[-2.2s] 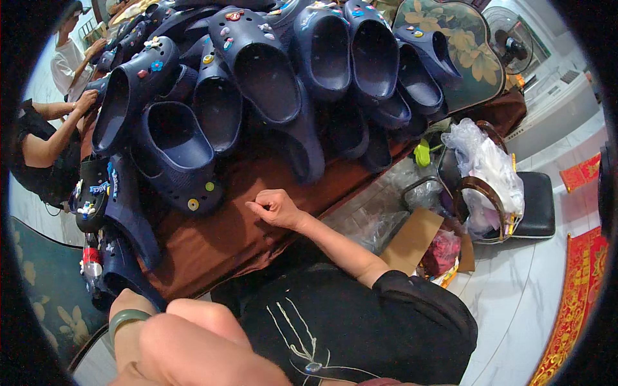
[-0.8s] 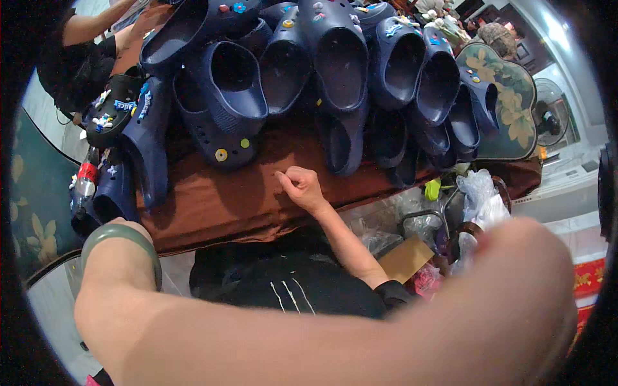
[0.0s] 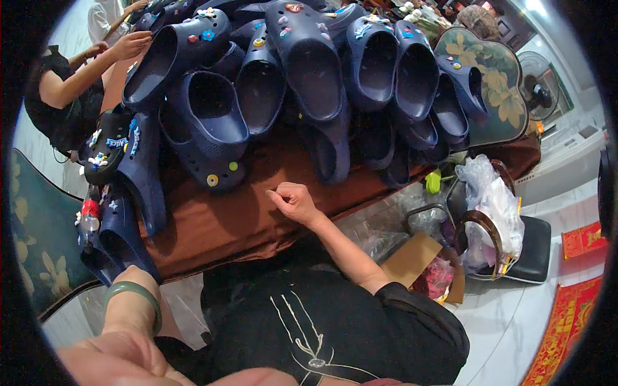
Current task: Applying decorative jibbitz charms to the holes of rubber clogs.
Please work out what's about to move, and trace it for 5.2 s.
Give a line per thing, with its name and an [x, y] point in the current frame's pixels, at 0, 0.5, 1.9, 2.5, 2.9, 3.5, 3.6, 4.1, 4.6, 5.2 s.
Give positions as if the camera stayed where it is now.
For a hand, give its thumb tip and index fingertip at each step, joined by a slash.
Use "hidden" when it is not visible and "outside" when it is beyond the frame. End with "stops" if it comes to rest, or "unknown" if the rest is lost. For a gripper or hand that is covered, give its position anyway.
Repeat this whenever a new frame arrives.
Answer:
navy rubber clog: [145, 169] [145, 169] [211, 234] [238, 226] [241, 227] [239, 227] [239, 227] [239, 228] [235, 228] [229, 218]
blue Alice banner charm: [134, 138] [134, 138] [256, 227] [282, 239] [282, 237] [281, 238] [281, 238] [281, 240] [281, 239] [275, 219]
round yellow charm: hidden hidden [228, 198] [267, 204] [265, 204] [265, 203] [265, 202] [267, 204] [264, 195] [268, 177]
blue flower charm: hidden hidden [254, 197] [292, 207] [283, 194] [269, 173] stops
small pink and blue charm: hidden hidden [244, 185] [284, 196] [281, 193] [282, 192] [281, 191] hidden hidden hidden
right hand: [269, 192]/[282, 201] [268, 196]/[277, 202] [291, 176]/[286, 174] [289, 220]/[282, 183] [296, 179]/[293, 171] [280, 202]/[268, 186] [277, 198]/[269, 185] [275, 180]/[270, 173] [256, 201]/[257, 192] [273, 158]/[271, 147]

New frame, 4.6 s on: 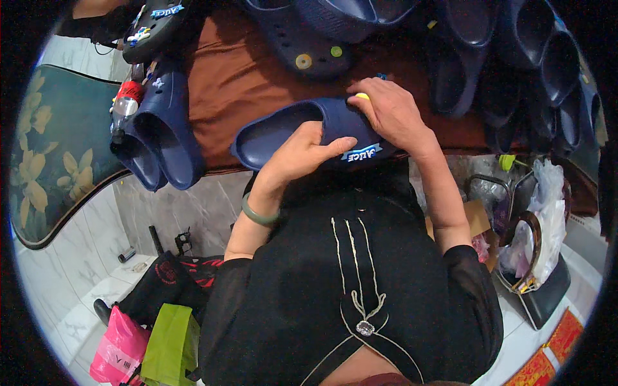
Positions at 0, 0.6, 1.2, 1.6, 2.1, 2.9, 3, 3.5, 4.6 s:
navy rubber clog: [323, 130] [322, 114] [314, 116] [319, 113] [323, 126] [289, 122] stops
blue Alice banner charm: [361, 153] [363, 130] [358, 113] [400, 66] [404, 87] [398, 85] [397, 85] [394, 84] [360, 92]
round yellow charm: [362, 97] [371, 78] [380, 60] [380, 60] [380, 60] [389, 73] [388, 81] [378, 94] [378, 94]
left hand: [354, 143]/[355, 138] [350, 117]/[353, 113] [348, 116]/[355, 113] [348, 115]/[354, 106] [342, 142]/[342, 120] [307, 134]/[309, 111] [306, 132]/[311, 113] [312, 128]/[316, 113] [312, 118]/[319, 111]
right hand: [352, 102]/[355, 91] [385, 58]/[383, 45] [353, 124]/[353, 91] [402, 76]/[400, 64] [403, 91]/[406, 79] [388, 80]/[390, 69] [389, 85]/[391, 75] [393, 91]/[396, 76] [372, 103]/[366, 94]

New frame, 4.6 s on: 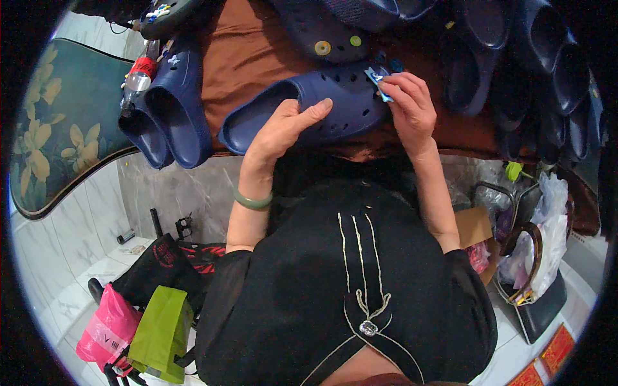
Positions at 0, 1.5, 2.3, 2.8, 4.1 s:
navy rubber clog: [307, 108] [309, 103] [307, 95] [317, 105] [312, 100]
round yellow charm: [394, 88] [394, 88] [394, 88] hidden [407, 92]
left hand: [329, 104]/[335, 99] [335, 106]/[341, 110] [328, 95]/[335, 92] [346, 108]/[352, 107] [344, 92]/[350, 103]
right hand: [388, 96]/[383, 85] [382, 98]/[381, 71] [400, 73]/[402, 57] [402, 106]/[403, 92] [421, 90]/[405, 82]

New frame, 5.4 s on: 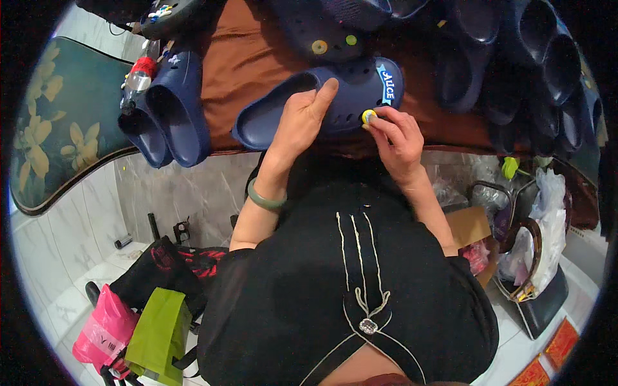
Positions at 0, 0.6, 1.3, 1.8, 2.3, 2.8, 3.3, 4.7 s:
blue Alice banner charm: [387, 84] [394, 86] [393, 89] [381, 75] [396, 88] [395, 89] [395, 86] [374, 97]
round yellow charm: [369, 117] [366, 122] [363, 130] [372, 110] [369, 126] [367, 126] [363, 128] [333, 137]
left hand: [330, 84]/[315, 119] [354, 105]/[361, 89] [364, 115]/[339, 122] [339, 104]/[333, 120] [351, 103]/[331, 131] [347, 111]/[326, 137] [347, 105]/[329, 133] [336, 143]/[325, 131]
right hand: [368, 128]/[374, 119] [372, 126]/[372, 122] [370, 133]/[370, 125] [374, 121]/[378, 103] [370, 134]/[376, 121] [368, 137]/[375, 123] [364, 138]/[372, 123] [396, 79]/[397, 70]

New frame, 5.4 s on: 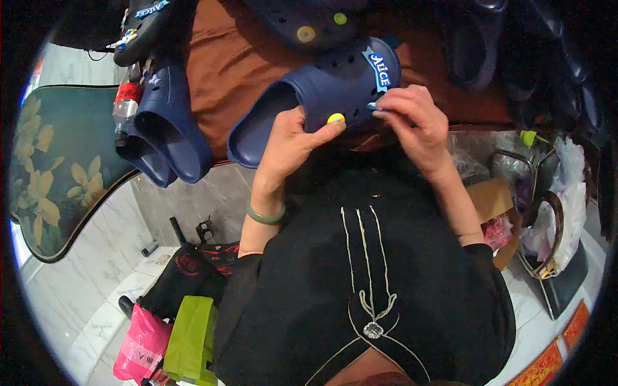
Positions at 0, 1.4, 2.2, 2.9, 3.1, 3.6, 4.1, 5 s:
navy rubber clog: [314, 99] [322, 112] [315, 112] [314, 106] [314, 116] [318, 116] [320, 119] [323, 121]
blue Alice banner charm: [379, 69] [393, 103] hidden hidden hidden [398, 122] [396, 123] [400, 129]
round yellow charm: [336, 120] [340, 145] [346, 143] [340, 135] [340, 145] [342, 151] [344, 153] [346, 157]
blue flower charm: [391, 41] [391, 41] [351, 82] [343, 75] [345, 87] [355, 94] [357, 98] [366, 105]
small pink and blue charm: [374, 106] [360, 141] [364, 139] [361, 133] [361, 142] [361, 146] [363, 150] [363, 155]
left hand: [342, 126]/[337, 112] [334, 155]/[332, 123] [347, 155]/[316, 154] [333, 92]/[340, 96] [344, 109]/[350, 95] [350, 119]/[358, 99] [355, 116]/[362, 98] [361, 125]/[370, 111]
right hand: [379, 111]/[383, 102] [404, 59]/[406, 49] [366, 94]/[363, 85] [370, 90]/[354, 74] [364, 93]/[360, 83] [365, 107]/[356, 77] [365, 110]/[344, 78] [370, 115]/[348, 86]

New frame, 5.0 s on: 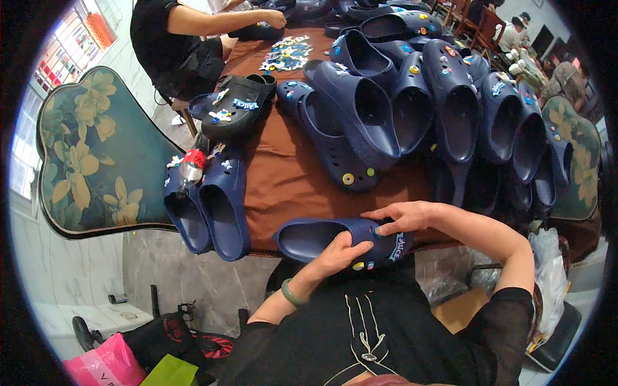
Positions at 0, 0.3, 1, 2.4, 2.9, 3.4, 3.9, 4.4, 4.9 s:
navy rubber clog: [346, 239] [345, 241] [347, 241] [358, 197] [422, 152] [434, 26] [403, 26] [398, 26] [408, 35]
blue Alice banner charm: [397, 247] [396, 251] [398, 250] [384, 185] [447, 109] hidden hidden hidden hidden
round yellow charm: [358, 265] [358, 266] [358, 267] [366, 236] [451, 189] hidden hidden hidden hidden
blue flower charm: [378, 231] [377, 233] [376, 232] [343, 198] [408, 138] hidden hidden hidden hidden
small pink and blue charm: [370, 264] [370, 266] [371, 266] [381, 223] [462, 166] hidden hidden hidden hidden
left hand: [372, 244]/[378, 235] [371, 246]/[377, 237] [369, 239]/[375, 231] [327, 221]/[341, 200] [368, 253]/[388, 242] [350, 216]/[350, 211] stops
right hand: [378, 238]/[364, 218] [376, 240]/[361, 216] [380, 237]/[373, 216] [381, 264]/[382, 230] [407, 230]/[421, 191] [449, 29]/[444, 29] [417, 19]/[413, 10] [416, 28]/[417, 24] [411, 48]/[409, 32]

